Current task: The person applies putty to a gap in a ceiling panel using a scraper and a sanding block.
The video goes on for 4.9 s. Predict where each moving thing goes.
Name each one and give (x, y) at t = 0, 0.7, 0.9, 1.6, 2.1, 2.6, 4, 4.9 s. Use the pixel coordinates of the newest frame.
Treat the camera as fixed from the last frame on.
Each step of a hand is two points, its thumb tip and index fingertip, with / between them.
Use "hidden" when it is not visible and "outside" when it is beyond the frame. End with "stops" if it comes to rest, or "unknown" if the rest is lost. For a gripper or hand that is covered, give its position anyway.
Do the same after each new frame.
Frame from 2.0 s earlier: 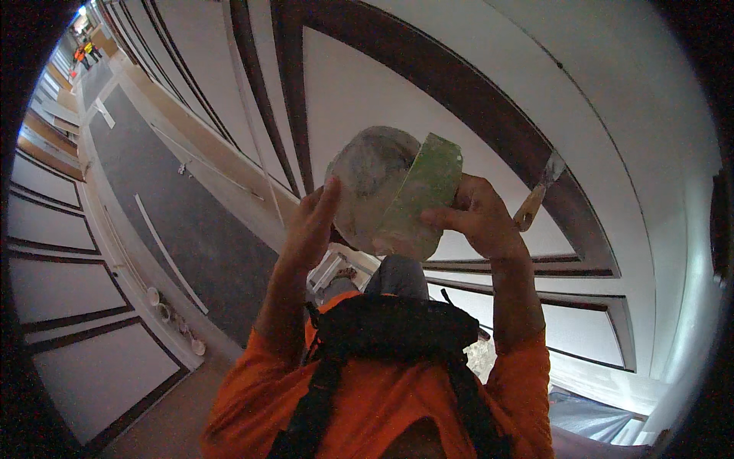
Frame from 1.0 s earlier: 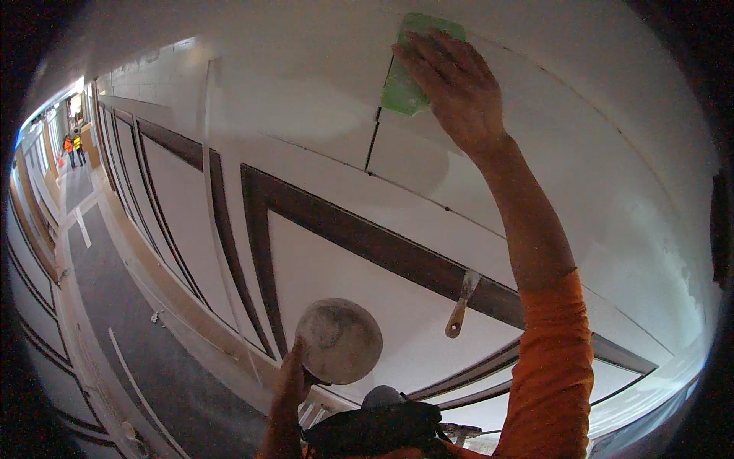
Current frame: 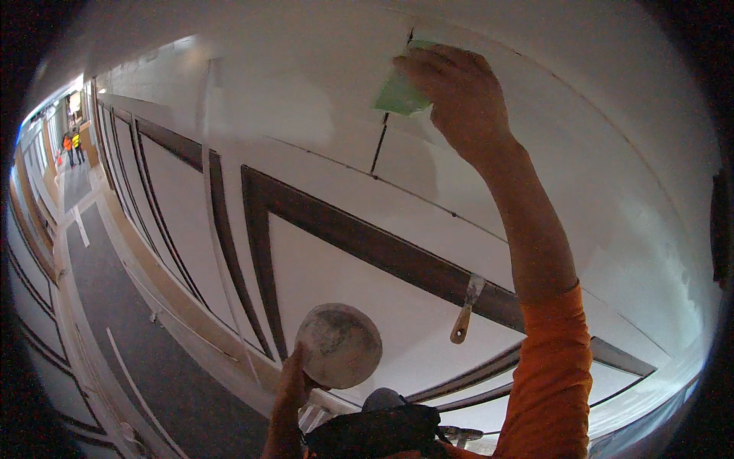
round putty bowl: (338, 345) (336, 345) (337, 346) (342, 350) (352, 353) (350, 352) (361, 323) (351, 330)
green plastic scraper: (408, 78) (417, 72) (442, 79) (520, 113) (512, 102) (509, 101) (402, 339) (420, 313)
left hand: (297, 343)/(321, 348) (292, 343)/(315, 346) (294, 342)/(317, 347) (302, 347)/(316, 343) (311, 347)/(327, 347) (310, 347)/(324, 348) (323, 323)/(336, 326) (307, 330)/(329, 331)
right hand: (433, 83)/(406, 59) (445, 82)/(402, 55) (462, 98)/(419, 60) (525, 119)/(510, 89) (518, 116)/(502, 84) (515, 115)/(499, 80) (408, 362)/(409, 348) (428, 326)/(424, 312)

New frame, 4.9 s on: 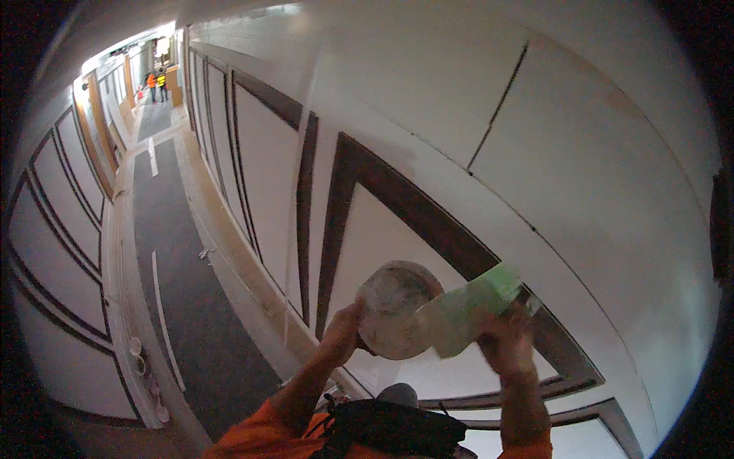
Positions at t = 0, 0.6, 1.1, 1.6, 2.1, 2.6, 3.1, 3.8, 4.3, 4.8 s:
round putty bowl: (399, 309) (396, 318) (393, 321) (390, 320) (390, 321) (387, 322) (388, 322) (386, 323) (389, 327) (392, 325)
green plastic scraper: (470, 308) (617, 226) (624, 159) (621, 154) (621, 159) (604, 147) (597, 128) (590, 116) (624, 164) (609, 142)
left hand: (358, 296)/(377, 305) (354, 307)/(366, 300) (355, 315)/(369, 300) (351, 303)/(365, 304) (349, 306)/(365, 304) (347, 307)/(362, 304) (346, 304)/(363, 303) (346, 307)/(361, 306) (351, 311)/(362, 307) (355, 308)/(370, 309)
right hand: (474, 322)/(474, 308) (623, 238)/(629, 223) (619, 172)/(624, 143) (627, 171)/(623, 133) (626, 178)/(620, 134) (609, 164)/(604, 119) (600, 135)/(595, 100) (595, 130)/(587, 93) (624, 173)/(622, 135) (613, 150)/(608, 112)

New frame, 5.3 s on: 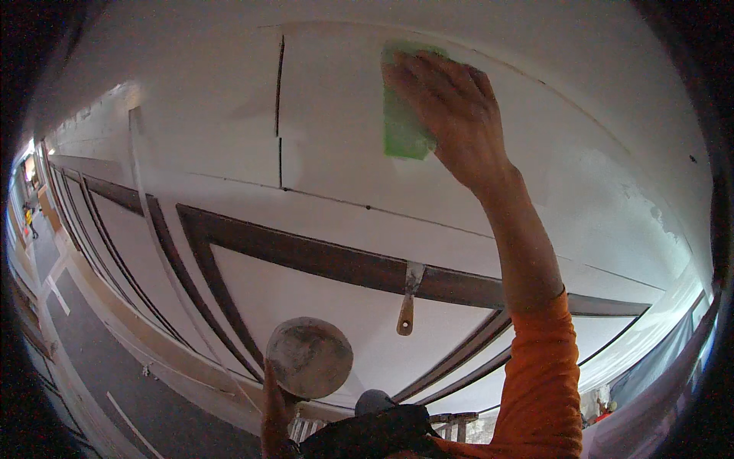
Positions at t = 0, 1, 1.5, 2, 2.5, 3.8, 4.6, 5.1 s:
round putty bowl: (309, 358) (311, 340) (309, 348) (305, 351) (305, 355) (291, 356) (294, 353) (296, 352)
green plastic scraper: (413, 100) (354, 344) (344, 359) (337, 355) (325, 368) (538, 151) (534, 135) (543, 153)
left hand: (264, 362)/(284, 354) (261, 355)/(285, 346) (281, 363)/(286, 355) (286, 363)/(289, 358) (285, 362)/(287, 361) (245, 367)/(255, 354) (252, 359)/(264, 348) (253, 355)/(266, 347)
right hand: (425, 106)/(395, 73) (358, 365)/(352, 350) (351, 375)/(349, 368) (344, 370)/(340, 364) (340, 379)/(337, 367) (527, 147)/(540, 126) (527, 141)/(530, 114) (539, 159)/(538, 126)

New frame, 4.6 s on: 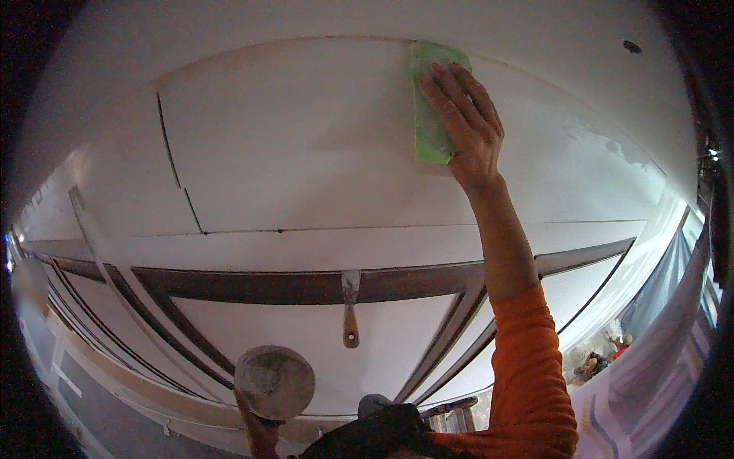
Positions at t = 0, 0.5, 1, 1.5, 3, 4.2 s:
green plastic scraper: (439, 102) (449, 120) (430, 99) (415, 100) (449, 109) (370, 106)
right hand: (435, 111)/(426, 80) (448, 128)/(432, 92) (433, 109)/(414, 77) (424, 110)/(398, 76) (441, 112)/(435, 84) (381, 113)/(351, 83)

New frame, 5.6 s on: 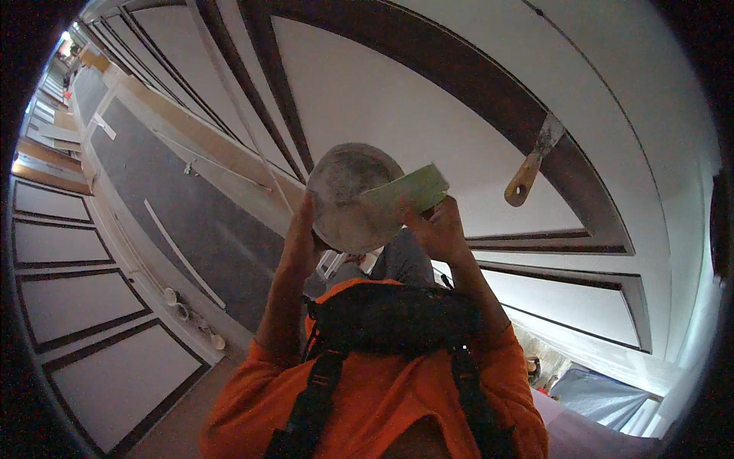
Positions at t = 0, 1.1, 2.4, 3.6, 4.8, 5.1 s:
round putty bowl: (356, 197) (575, 271) (523, 336) (503, 335) (495, 352) (489, 352)
green plastic scraper: (405, 194) (533, 298) (476, 368) (446, 366) (458, 361) (457, 358)
left hand: (305, 196)/(332, 190) (454, 255)/(454, 251) (430, 290)/(432, 287) (421, 314)/(417, 310) (432, 315)/(422, 303) (429, 311)/(421, 299)
right hand: (400, 210)/(399, 204) (533, 302)/(537, 296) (477, 373)/(477, 370) (450, 366)/(448, 369) (462, 361)/(458, 365) (461, 360)/(457, 359)

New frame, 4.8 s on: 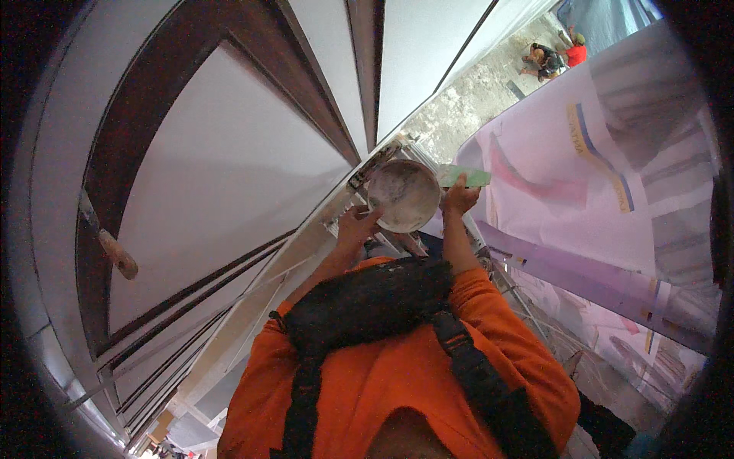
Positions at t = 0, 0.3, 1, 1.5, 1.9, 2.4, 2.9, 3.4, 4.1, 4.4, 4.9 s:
round putty bowl: (404, 195) (404, 198) (384, 204) stops
green plastic scraper: (463, 177) (462, 173) (497, 150) (433, 98) (363, 98) (366, 122) (356, 136) (337, 142) (337, 160) (341, 155) (340, 151)
wooden-handled putty knife: (105, 236) (105, 236) (105, 236) (113, 243) (236, 237) (277, 202) (274, 196) (266, 191) (266, 188) (259, 200) (268, 188)
left hand: (379, 209)/(369, 209) (375, 211)/(367, 208) (276, 224)/(297, 227) (94, 256)/(121, 213) (234, 242)/(253, 229) (277, 210)/(297, 198) (273, 206)/(294, 194) (264, 200)/(287, 188) (258, 205)/(285, 193) (250, 211)/(275, 197) (259, 198)/(285, 188)
right hand: (463, 174)/(471, 176) (464, 172)/(465, 172) (506, 162)/(502, 157) (458, 112)/(460, 89) (399, 112)/(399, 80) (402, 144)/(405, 109) (387, 161)/(390, 129) (362, 168)/(364, 139) (353, 179)/(347, 165) (361, 179)/(360, 159) (359, 181)/(366, 151)

